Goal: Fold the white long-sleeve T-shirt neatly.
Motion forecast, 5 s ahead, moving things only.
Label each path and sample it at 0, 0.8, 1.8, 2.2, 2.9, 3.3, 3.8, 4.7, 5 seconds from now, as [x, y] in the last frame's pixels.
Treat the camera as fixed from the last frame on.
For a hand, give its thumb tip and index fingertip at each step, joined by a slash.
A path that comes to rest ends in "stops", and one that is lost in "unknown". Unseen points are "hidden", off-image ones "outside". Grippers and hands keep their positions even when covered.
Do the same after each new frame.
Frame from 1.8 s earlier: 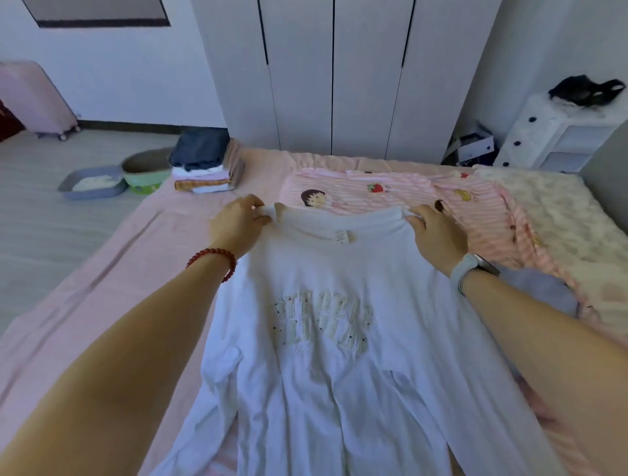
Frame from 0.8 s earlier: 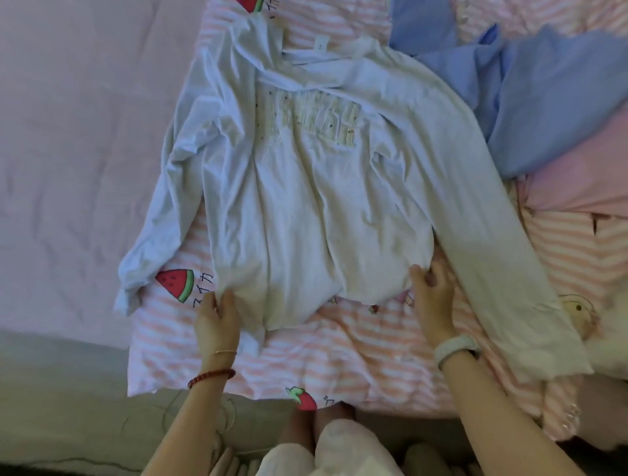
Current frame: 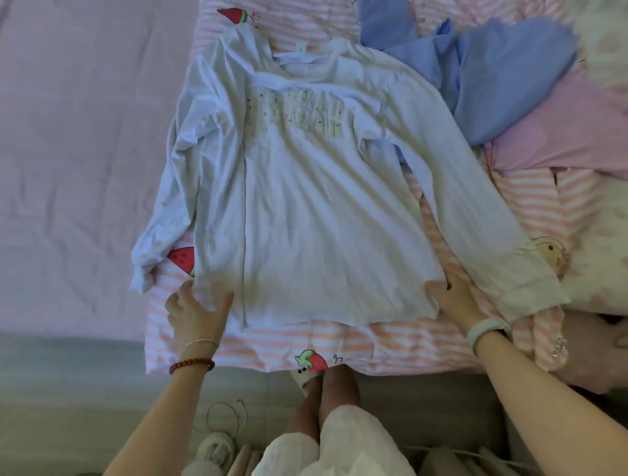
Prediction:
white long-sleeve T-shirt: [309, 186] [315, 195] [318, 207] [329, 212] [393, 118] [384, 84] [412, 73] [417, 120] [318, 183]
left hand: [231, 295]/[192, 286] [197, 315]/[198, 315] [280, 355]/[277, 327] [325, 273]/[318, 258] [462, 109]/[455, 79] [476, 97]/[466, 97] [497, 46]/[503, 40] [354, 85]/[370, 93] [236, 147]/[260, 162]
right hand: [427, 282]/[424, 271] [468, 295]/[461, 298] [409, 331]/[406, 302] [482, 272]/[477, 259] outside outside outside [516, 5]/[491, 10] [291, 174]/[282, 164]

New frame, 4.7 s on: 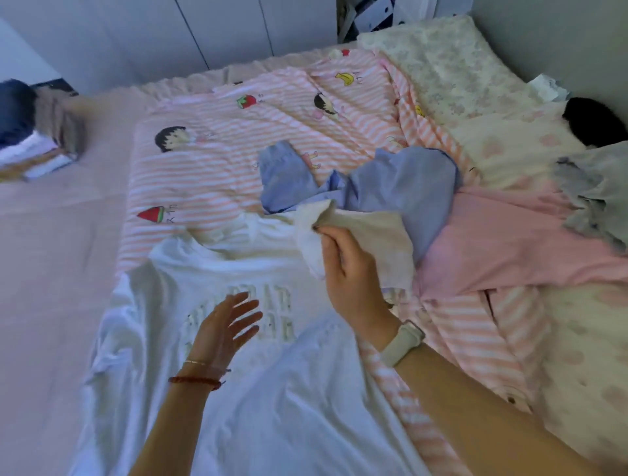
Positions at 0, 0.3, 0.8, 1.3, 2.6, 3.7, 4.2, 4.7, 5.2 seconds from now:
white long-sleeve T-shirt: [260, 373] [226, 392] [239, 389] [254, 378] [263, 381] [284, 401] [270, 407] [266, 391] [246, 389]
left hand: [231, 295]/[251, 296] [139, 374]/[167, 380] [247, 384]/[247, 357] [323, 328]/[333, 305] [374, 404]/[378, 396] [428, 419]/[429, 416] [364, 463]/[373, 441] [242, 400]/[240, 378] [191, 359]/[191, 364]
right hand: [326, 235]/[314, 231] [180, 413]/[178, 391] [377, 394]/[392, 381] [397, 428]/[400, 433] outside outside [403, 475]/[400, 438] [329, 419]/[331, 385] [280, 361]/[289, 352]

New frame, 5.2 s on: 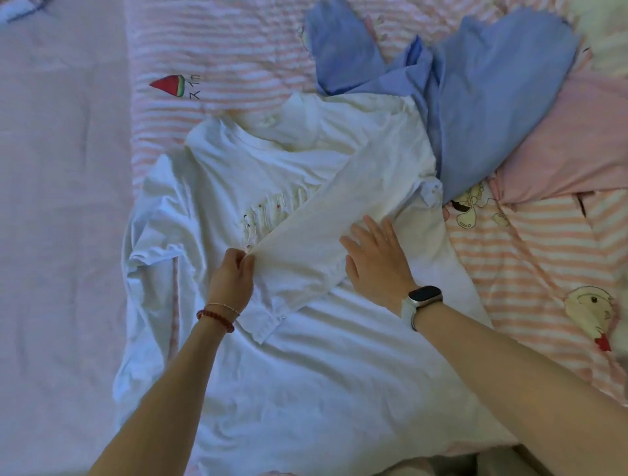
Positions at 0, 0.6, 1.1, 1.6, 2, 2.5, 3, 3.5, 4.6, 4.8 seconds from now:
white long-sleeve T-shirt: [314, 285] [312, 284] [308, 279] [280, 283] [224, 302] [267, 293] [303, 289] [305, 292] [326, 287] [329, 289]
left hand: [248, 253]/[245, 259] [246, 301]/[229, 303] [163, 328]/[141, 326] [94, 371]/[97, 382] outside [127, 324]/[137, 319] [203, 241]/[209, 209] [249, 223]/[256, 195] [303, 280]/[298, 250] [273, 266]/[266, 239]
right hand: [352, 258]/[354, 252] [376, 228]/[372, 207] [260, 354]/[266, 339] [192, 338]/[186, 328] [91, 325]/[95, 323] [220, 289]/[219, 298] [265, 321]/[266, 338] [401, 288]/[398, 308] [389, 312]/[386, 284] [405, 302]/[405, 284]

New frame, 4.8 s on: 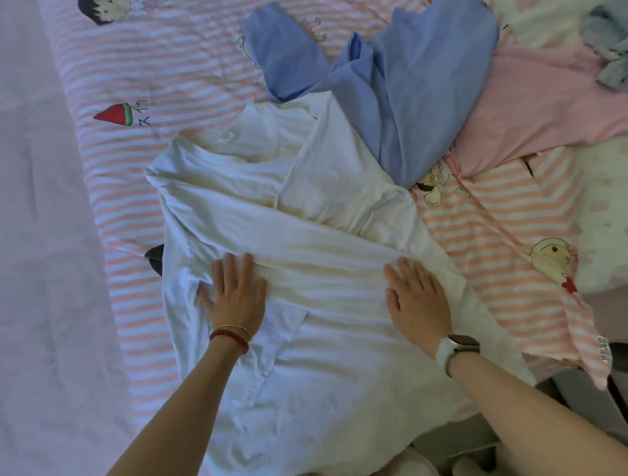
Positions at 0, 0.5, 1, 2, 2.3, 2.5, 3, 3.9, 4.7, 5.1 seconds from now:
white long-sleeve T-shirt: [319, 290] [296, 258] [282, 239] [302, 294] [332, 354] [337, 352] [340, 356] [310, 274] [327, 318] [326, 323]
left hand: [260, 279]/[247, 254] [184, 176]/[165, 154] [164, 146]/[164, 151] [189, 252]/[190, 251] [247, 390]/[247, 382] [288, 435]/[287, 424] [255, 355]/[248, 342] [150, 209]/[138, 204] [243, 432]/[252, 407] [319, 345]/[306, 313]
right hand: [392, 287]/[390, 269] [312, 140]/[296, 127] [266, 86]/[267, 85] [331, 184]/[334, 185] [401, 305]/[397, 299] [428, 355]/[420, 348] [409, 294]/[398, 284] [374, 127]/[376, 116] [468, 330]/[437, 315] [352, 334]/[332, 306]

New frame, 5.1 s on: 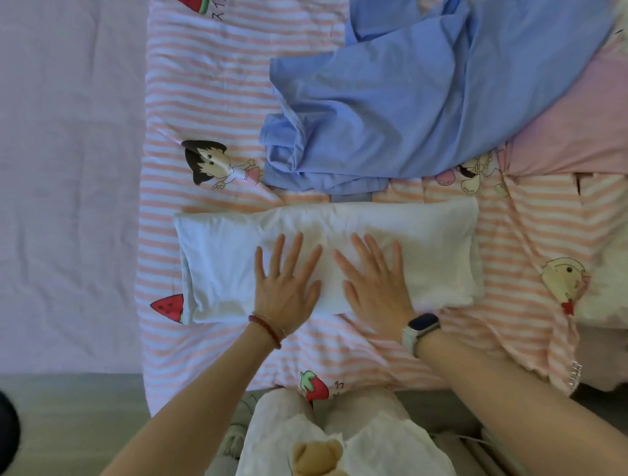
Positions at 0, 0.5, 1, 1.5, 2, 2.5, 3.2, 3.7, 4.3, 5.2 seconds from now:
white long-sleeve T-shirt: [329, 260] [327, 254] [329, 261] [327, 259] [259, 258] [251, 260] [247, 259] [253, 258] [255, 264] [111, 430]
left hand: [316, 278]/[313, 246] [242, 242]/[219, 217] [310, 279]/[299, 252] [316, 277]/[300, 247] [188, 279]/[212, 278] [225, 266]/[225, 280] [229, 267]/[231, 239] [240, 253]/[228, 224] [203, 250]/[174, 247] [44, 450]/[48, 471]
right hand: [349, 279]/[339, 249] [393, 227]/[390, 204] [460, 253]/[474, 238] [462, 244]/[457, 253] [234, 263]/[236, 273] [290, 269]/[283, 253] [283, 288]/[277, 273] [270, 249]/[270, 221] [311, 263]/[322, 248] [167, 376]/[178, 344]

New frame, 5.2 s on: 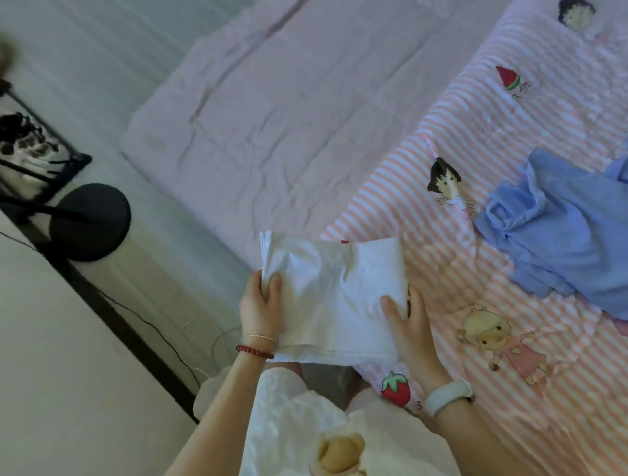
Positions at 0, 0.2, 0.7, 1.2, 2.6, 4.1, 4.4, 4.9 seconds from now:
white long-sleeve T-shirt: [334, 297] [247, 269] [88, 196] [1, 60] outside outside outside outside
left hand: [273, 275]/[272, 289] [190, 256]/[186, 272] [28, 197]/[29, 207] outside outside outside outside outside
right hand: [379, 294]/[392, 281] [298, 255]/[307, 243] [134, 170]/[146, 165] [45, 40]/[52, 42] outside outside outside outside

